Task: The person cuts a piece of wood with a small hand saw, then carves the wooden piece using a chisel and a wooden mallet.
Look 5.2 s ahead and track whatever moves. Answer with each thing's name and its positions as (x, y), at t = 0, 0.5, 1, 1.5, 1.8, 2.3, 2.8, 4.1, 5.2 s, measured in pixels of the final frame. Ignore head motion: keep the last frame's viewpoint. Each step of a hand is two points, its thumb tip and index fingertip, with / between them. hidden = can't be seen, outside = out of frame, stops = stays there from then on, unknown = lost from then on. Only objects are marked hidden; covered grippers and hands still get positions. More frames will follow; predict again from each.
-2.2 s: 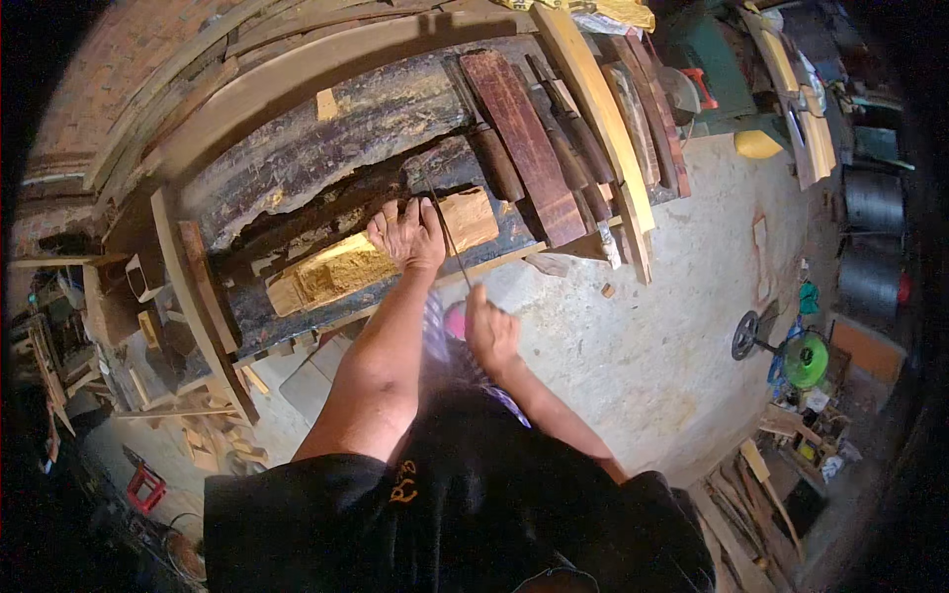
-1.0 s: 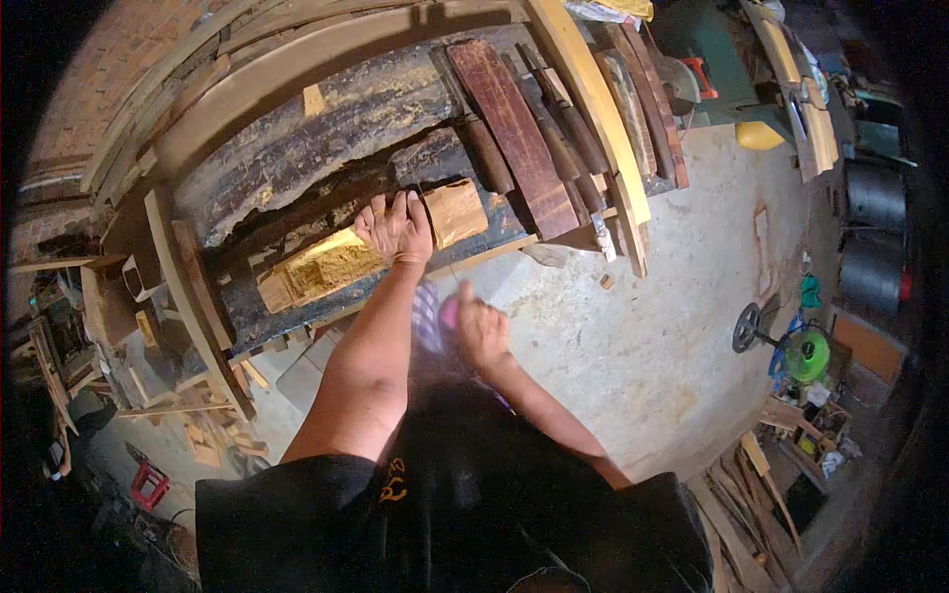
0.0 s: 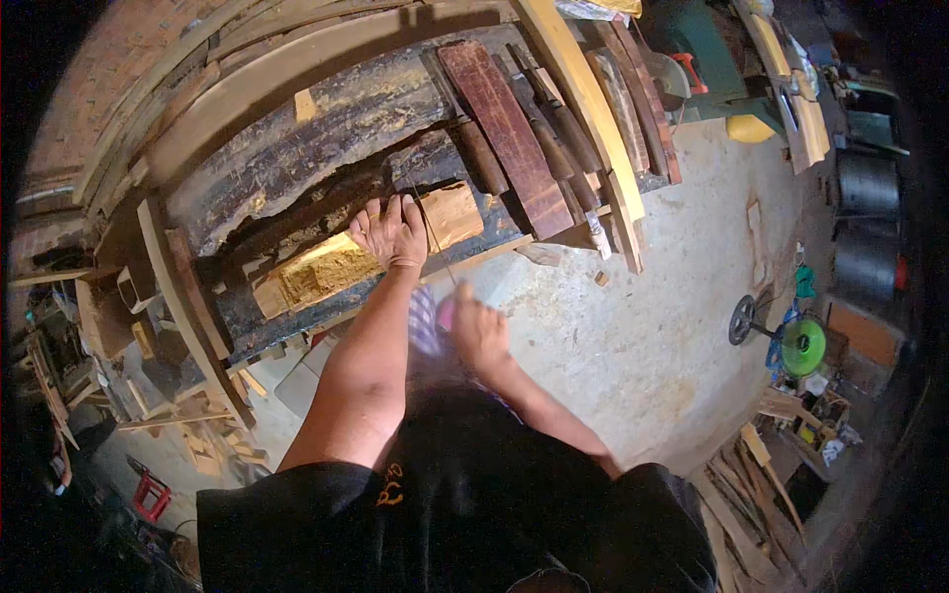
small hand saw: (445, 261) (440, 246) (427, 217) (436, 248) (444, 258) (431, 236) (452, 275) (521, 359) (589, 334)
left hand: (408, 199)/(401, 200) (408, 195)/(403, 199) (405, 193)/(400, 198) (406, 195)/(400, 199) (404, 196)/(399, 200) (403, 197)/(398, 201) (404, 195)/(398, 200) (403, 191)/(398, 194) (567, 286)/(575, 249)
right hand: (457, 299)/(461, 281) (460, 291)/(463, 274) (443, 262)/(447, 239) (456, 283)/(457, 275) (457, 292)/(461, 287) (455, 290)/(457, 283) (459, 296)/(460, 289) (535, 397)/(538, 396) (571, 370)/(572, 371)

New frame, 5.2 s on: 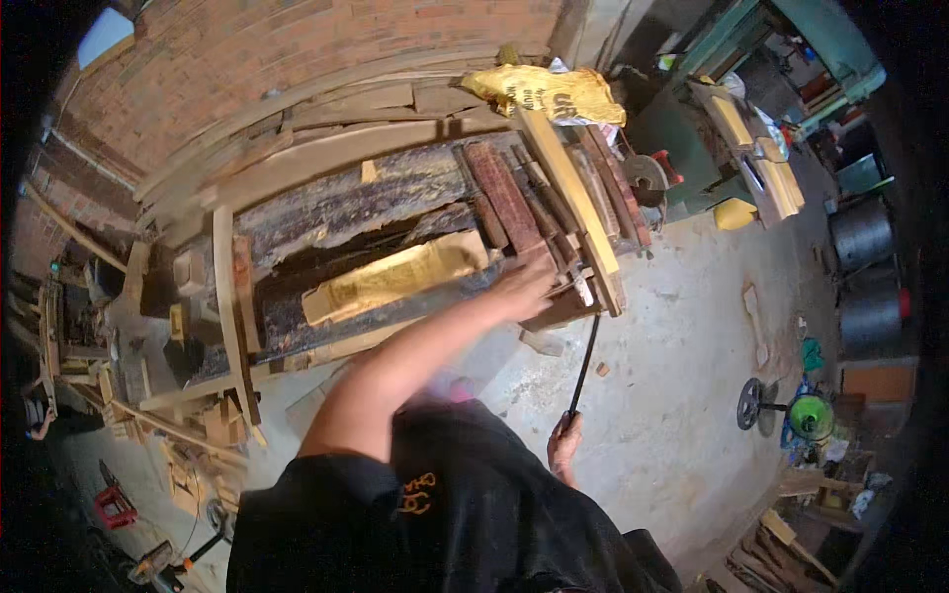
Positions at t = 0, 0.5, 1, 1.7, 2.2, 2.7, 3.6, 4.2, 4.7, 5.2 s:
hollowed yellow wood block: (397, 276) (397, 278) (399, 281) (403, 237) (384, 237) (384, 241) (388, 246) (392, 244) (395, 240) (389, 235)
left hand: (551, 307)/(557, 281) (412, 309)/(395, 260) (412, 309)/(409, 262) (392, 267)/(434, 248) (381, 257)/(417, 254) (422, 338)/(431, 309) (416, 311)/(424, 298) (429, 305)/(434, 288) (436, 304)/(437, 293) (423, 299)/(422, 294)
right hand: (566, 414)/(567, 416) (565, 243)/(574, 241) (553, 273)/(569, 254) (456, 336)/(455, 294) (440, 332)/(422, 301) (471, 452)/(474, 440) (426, 372)/(437, 373) (416, 381)/(419, 378) (465, 350)/(468, 349) (491, 242)/(505, 230)

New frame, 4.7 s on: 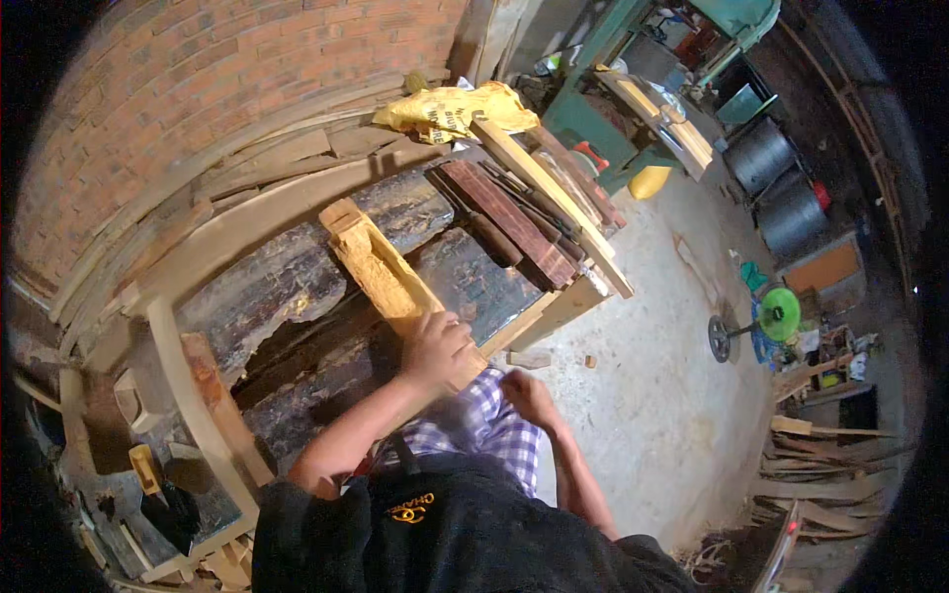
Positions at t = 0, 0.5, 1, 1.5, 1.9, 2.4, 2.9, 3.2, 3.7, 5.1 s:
chisel with thick brown handle: (482, 227) (482, 227) (475, 252) (503, 362) (466, 352) (463, 350) (460, 352) (461, 346) (465, 346) (505, 371)
club-shaped wooden mallet: (571, 176) (571, 176) (571, 176) (571, 176) (571, 176) (571, 176) (569, 176) (568, 174) (579, 177) (585, 400)
left hand: (470, 345)/(468, 333) (462, 343)/(459, 338) (461, 344)/(459, 340) (497, 349)/(511, 336) (471, 353)/(484, 351) (480, 362)/(473, 353) (482, 367)/(472, 357) (481, 368)/(472, 354) (486, 361)/(476, 352) (536, 379)/(524, 367)
right hand: (506, 386)/(506, 383) (497, 262)/(508, 246) (488, 293)/(502, 287) (501, 379)/(510, 371) (547, 343)/(543, 337) (586, 206)/(594, 198) (572, 202)/(577, 187) (583, 199)/(587, 189) (596, 198)/(598, 193) (572, 421)/(575, 414)

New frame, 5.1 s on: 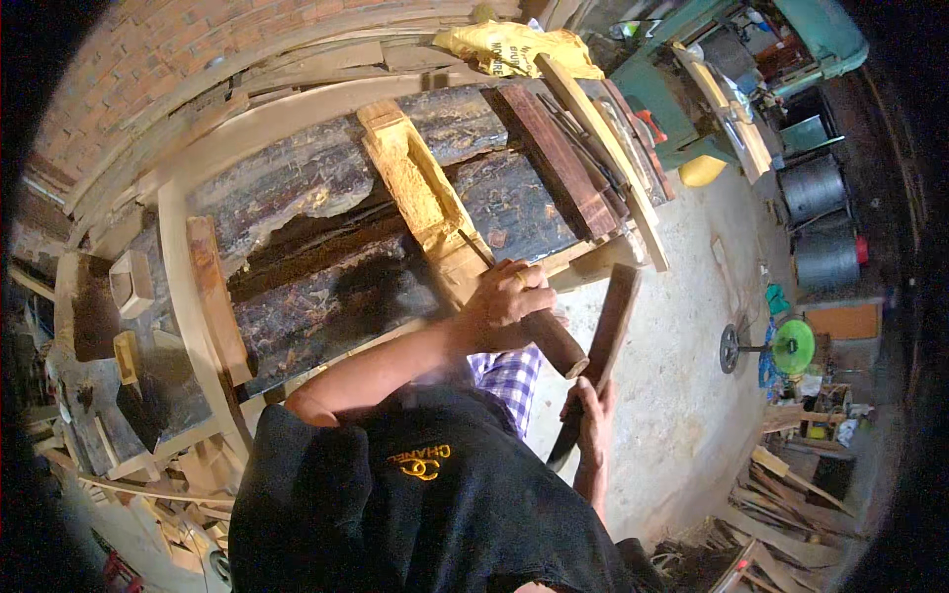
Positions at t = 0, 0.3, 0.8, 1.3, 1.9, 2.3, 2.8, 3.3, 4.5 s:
chisel with thick brown handle: (526, 307) (530, 303) (537, 292) (535, 289) (541, 279) (537, 288) (535, 300) (540, 296) (540, 246)
club-shaped wooden mallet: (599, 363) (629, 367) (689, 402) (689, 396) (719, 406) (714, 435) (669, 430) (637, 363) (619, 323)
left hand: (556, 325)/(546, 308) (545, 318)/(542, 300) (548, 299)/(549, 288) (554, 294)/(540, 286) (557, 291)/(548, 273) (554, 294)/(544, 282) (548, 305)/(542, 292) (558, 304)/(547, 292) (559, 260)/(551, 244)
right hand: (580, 382)/(584, 376) (593, 393)/(607, 382) (614, 419)/(643, 385) (612, 418)/(650, 381) (615, 422)/(642, 387) (610, 426)/(648, 392) (577, 420)/(596, 397) (587, 403)/(606, 384) (593, 391)/(623, 354)

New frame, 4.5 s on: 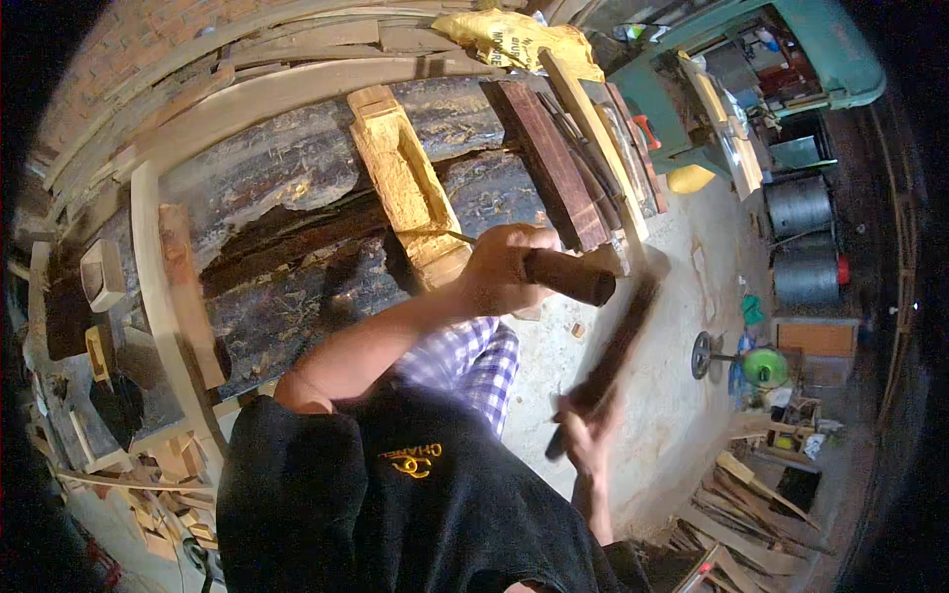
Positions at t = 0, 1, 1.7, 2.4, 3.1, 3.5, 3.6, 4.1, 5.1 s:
chisel with thick brown handle: (534, 264) (524, 278) (519, 251) (518, 274) (512, 280) (524, 277) (523, 277) (505, 269) (497, 327)
club-shaped wooden mallet: (611, 356) (677, 397) (636, 321) (649, 397) (676, 403) (655, 374) (669, 374) (701, 415) (626, 404)
left hand: (553, 280)/(546, 264) (548, 286)/(536, 271) (556, 265)/(533, 251) (536, 278)/(525, 266) (539, 288)/(519, 272) (543, 293)/(537, 272) (544, 301)/(537, 273) (540, 278)/(511, 261) (539, 335)/(524, 317)
right hand: (576, 414)/(607, 377) (611, 417)/(639, 386) (594, 394)/(630, 355) (576, 409)/(606, 379) (608, 423)/(638, 387) (587, 409)/(619, 378) (599, 410)/(636, 376) (600, 433)/(654, 393) (567, 432)/(583, 403)

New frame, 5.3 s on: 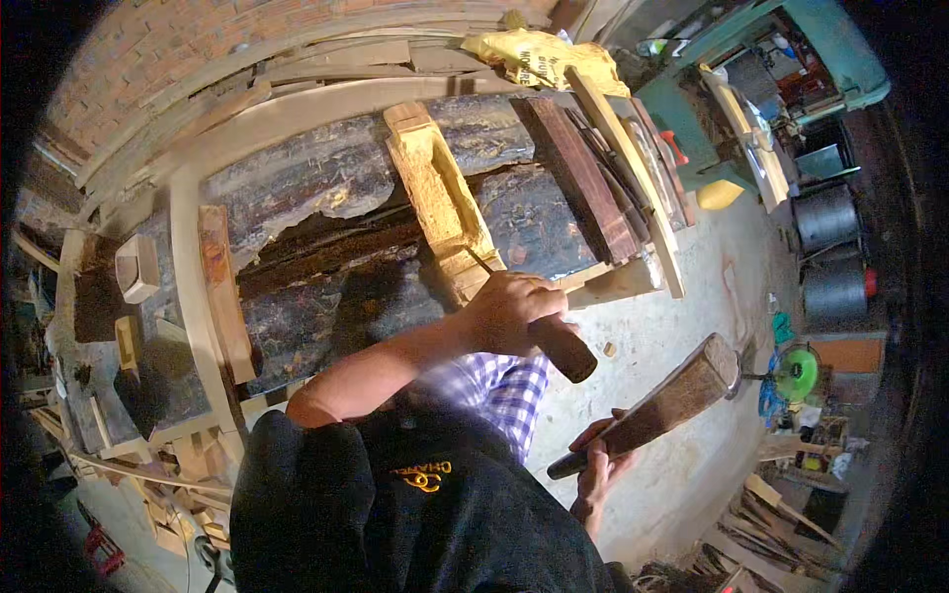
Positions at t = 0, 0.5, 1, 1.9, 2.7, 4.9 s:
chisel with thick brown handle: (535, 322) (540, 320) (529, 295) (540, 306) (537, 314) (530, 308)
club-shaped wooden mallet: (655, 412) (660, 418) (656, 439) (665, 425) (657, 448) (649, 473)
left hand: (568, 333)/(551, 316) (561, 328)/(556, 318) (558, 307)/(540, 293) (562, 318)/(549, 306) (557, 330)/(549, 314) (553, 326)/(542, 310)
right hand: (589, 444)/(615, 414) (595, 448)/(623, 421) (580, 452)/(611, 429) (597, 450)/(615, 430) (585, 453)/(610, 433) (569, 442)/(598, 418)

